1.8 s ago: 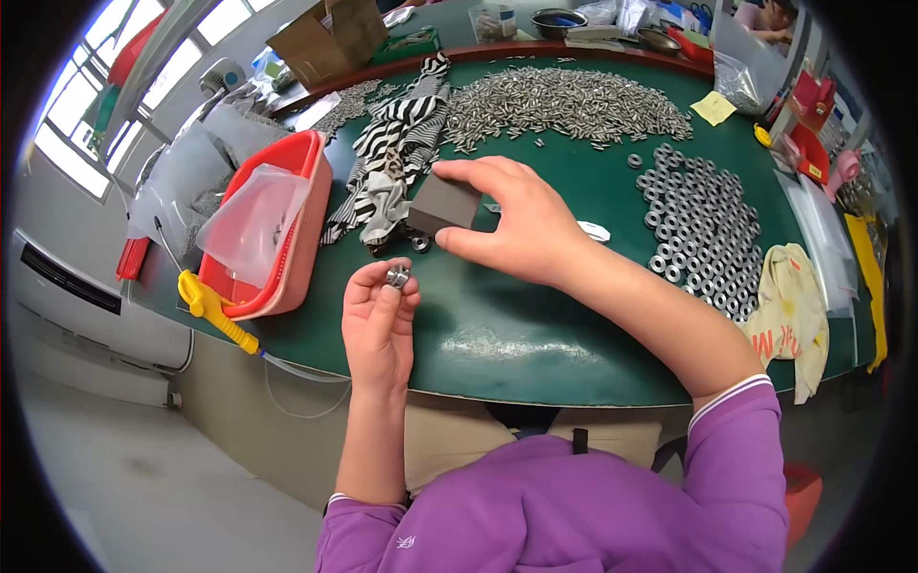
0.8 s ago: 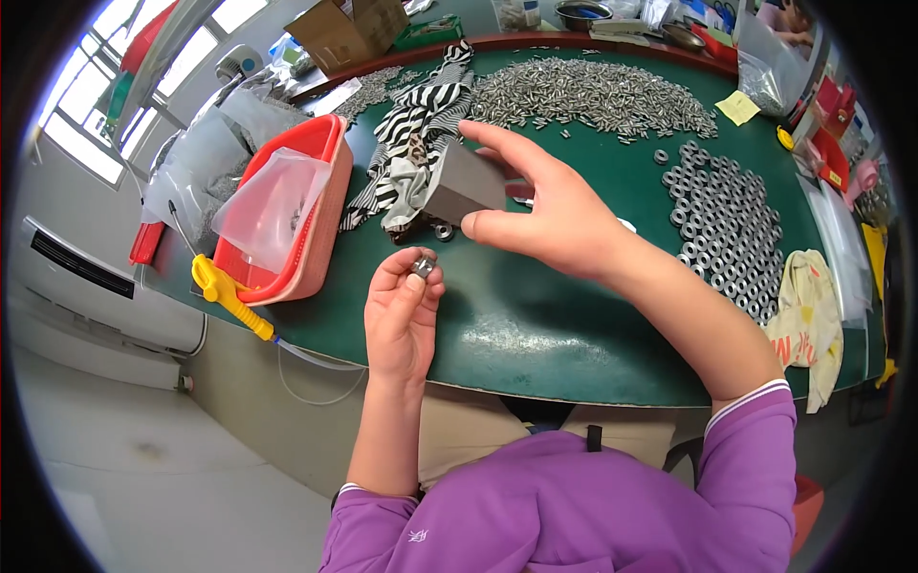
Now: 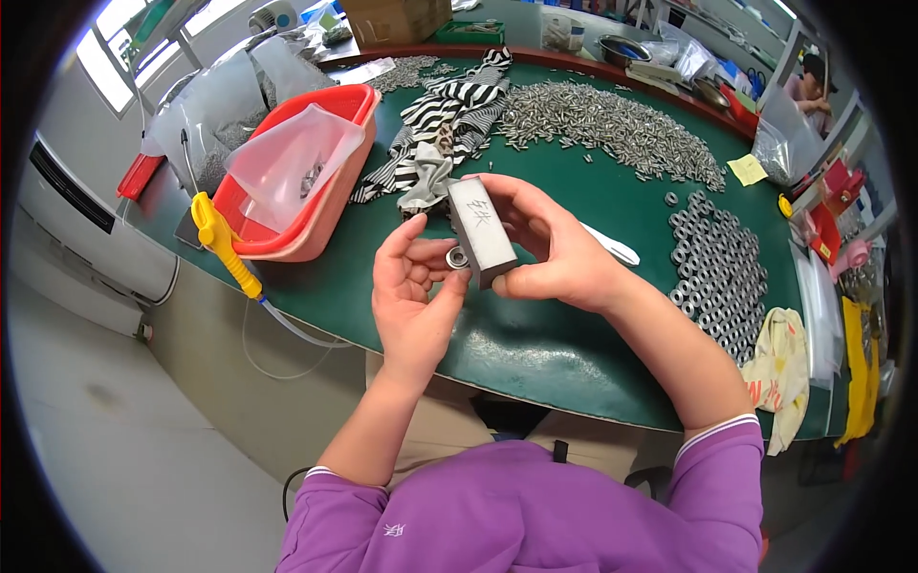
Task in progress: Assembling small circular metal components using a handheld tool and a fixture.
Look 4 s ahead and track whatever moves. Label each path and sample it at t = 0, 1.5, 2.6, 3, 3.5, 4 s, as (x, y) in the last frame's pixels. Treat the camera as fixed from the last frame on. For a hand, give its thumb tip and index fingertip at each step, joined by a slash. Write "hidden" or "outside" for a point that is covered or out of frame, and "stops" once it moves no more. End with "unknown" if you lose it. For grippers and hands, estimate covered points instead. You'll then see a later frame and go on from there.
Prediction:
grey rectangular block: (480, 229) (480, 212) (469, 219) (499, 196) (458, 226) (485, 213)
right hand: (505, 286)/(474, 177) (489, 260)/(498, 174) (479, 258)/(507, 180) (491, 238)/(527, 168) (473, 261)/(499, 182) (503, 262)/(483, 170)

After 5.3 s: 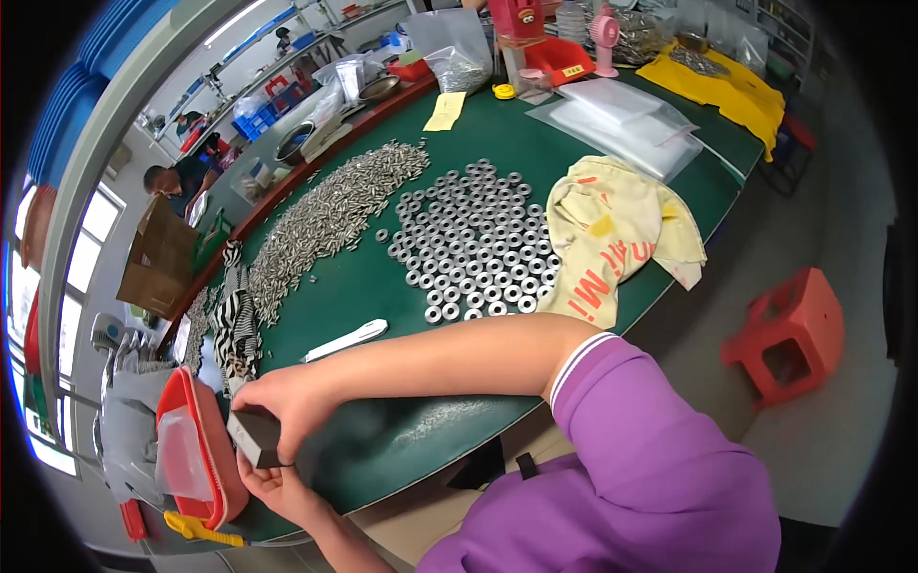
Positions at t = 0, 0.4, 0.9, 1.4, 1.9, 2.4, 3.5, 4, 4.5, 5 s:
grey rectangular block: (255, 435) (154, 119) (133, 203) (162, 388) (234, 480) (243, 486) (252, 461) (262, 472) (267, 429) (271, 432)
small metal ring: hidden (260, 451) (253, 469) (249, 480) hidden hidden hidden hidden (282, 447) (286, 448)
left hand: (276, 452)/(241, 444) (267, 456)/(231, 451) (256, 474)/(224, 468) (257, 479)/(227, 473) (260, 489)/(230, 477) (258, 493)/(222, 489) (277, 485)/(233, 478) (288, 486)/(237, 483) (292, 452)/(241, 450) (297, 453)/(246, 450)
right hand: (288, 459)/(234, 408) (154, 219)/(203, 81) (163, 282)/(174, 142) (220, 413)/(169, 326) (280, 501)/(219, 441) (292, 508)/(222, 450) (292, 485)/(230, 432) (307, 491)/(234, 441) (301, 449)/(242, 403) (305, 462)/(247, 399)

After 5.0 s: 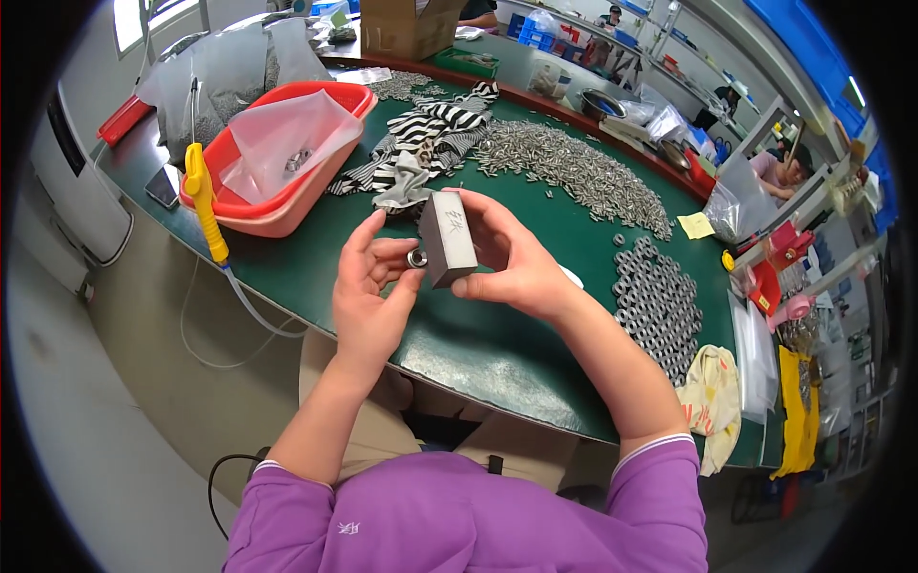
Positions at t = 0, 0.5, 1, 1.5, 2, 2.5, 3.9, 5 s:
grey rectangular block: (448, 238) (431, 259) (436, 248) (477, 202) (481, 229) (464, 249) (447, 255) (545, 191)
small metal ring: (417, 258) (405, 261) (423, 270) (441, 279) (429, 275) (427, 273) (422, 266) (397, 263)
left hand: (417, 272)/(380, 213) (413, 275)/(383, 218) (417, 279)/(389, 218) (429, 287)/(400, 225) (428, 288)/(399, 224) (429, 285)/(399, 223) (425, 282)/(395, 222) (384, 268)/(385, 235)
right hand: (455, 296)/(452, 191) (449, 309)/(436, 209) (449, 302)/(440, 202) (470, 253)/(492, 173) (477, 264)/(494, 201) (472, 272)/(490, 206) (471, 302)/(446, 205) (543, 218)/(570, 162)

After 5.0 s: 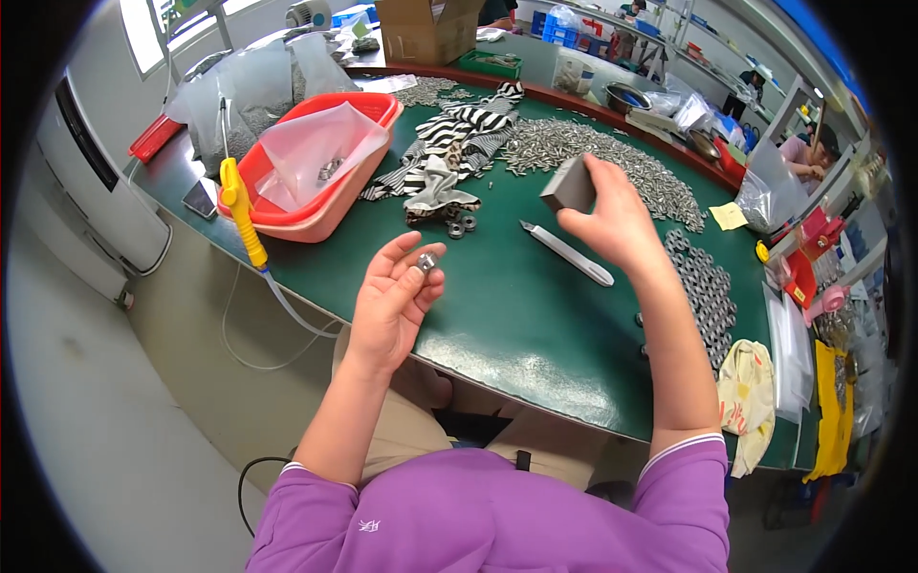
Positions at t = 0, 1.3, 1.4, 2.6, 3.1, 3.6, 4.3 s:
grey rectangular block: (568, 186) (582, 224) stops
small metal ring: (426, 262) (278, 293) (275, 295) (232, 321) (377, 274) (451, 255) (453, 267)
white utility knife: (568, 254) (568, 254) (568, 254) (568, 254) (559, 251) (556, 270) (498, 289)
left hand: (414, 268)/(414, 236) (263, 301)/(274, 277) (258, 303)/(269, 280) (218, 329)/(226, 305) (355, 271)/(381, 254) (438, 250)/(454, 231) (454, 267)/(448, 224)
right hand: (569, 214)/(593, 156) (520, 245)/(515, 167) (508, 245)/(499, 168) (439, 269)/(425, 220) (590, 278)/(590, 265) (575, 296)/(575, 267) (540, 330)/(530, 300)

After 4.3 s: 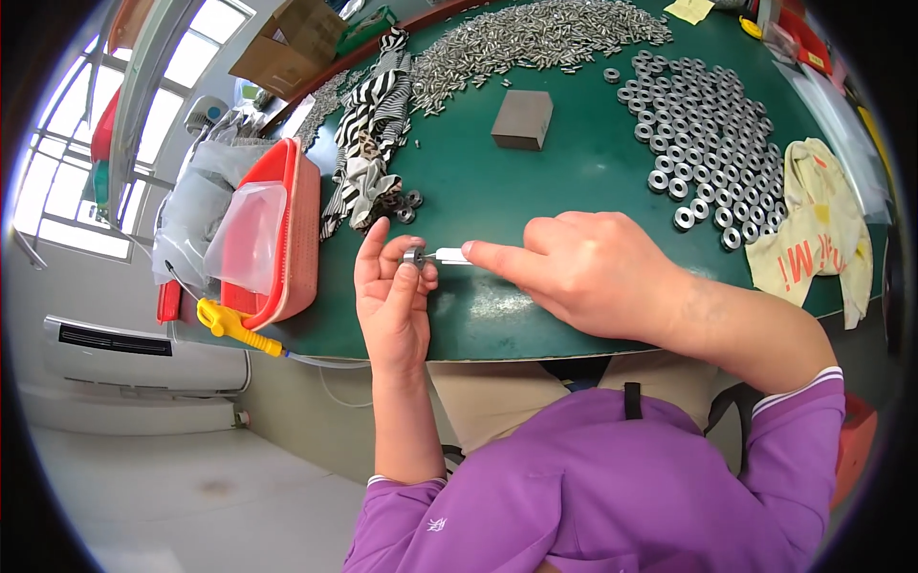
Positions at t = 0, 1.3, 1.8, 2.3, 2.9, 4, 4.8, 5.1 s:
white utility knife: (459, 256) (465, 252) (460, 260) (493, 248) (463, 247) (492, 246) (471, 252) (487, 248)
left hand: (409, 261)/(386, 220) (404, 261)/(372, 223) (413, 260)/(380, 223) (414, 254)/(394, 224) (406, 253)/(410, 228) (414, 257)/(418, 239) stops
right hand: (527, 274)/(493, 251) (516, 272)/(490, 253) (517, 290)/(491, 268) (534, 270)/(491, 257) (517, 274)/(493, 257) (528, 269)/(494, 257) (515, 278)/(505, 268) (530, 276)/(507, 265)

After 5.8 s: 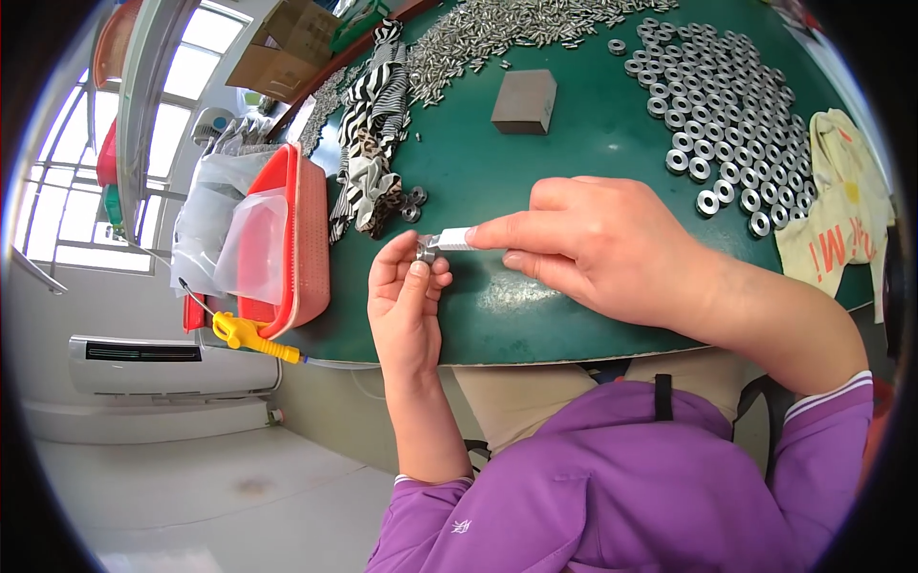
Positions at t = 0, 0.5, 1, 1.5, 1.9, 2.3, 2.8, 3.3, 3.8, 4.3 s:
white utility knife: (459, 239) (464, 260) (462, 260) (491, 256) (469, 264) (478, 263) (496, 262) (465, 258) (500, 261) (475, 263)
right hand: (522, 261)/(500, 241) (528, 274)/(489, 256) (525, 283)/(501, 265) (531, 279)/(498, 266) (529, 288)/(498, 271) (540, 289)/(521, 278) (534, 284)/(504, 269) (545, 276)/(509, 253) (538, 284)/(519, 262) (523, 277)/(522, 272)

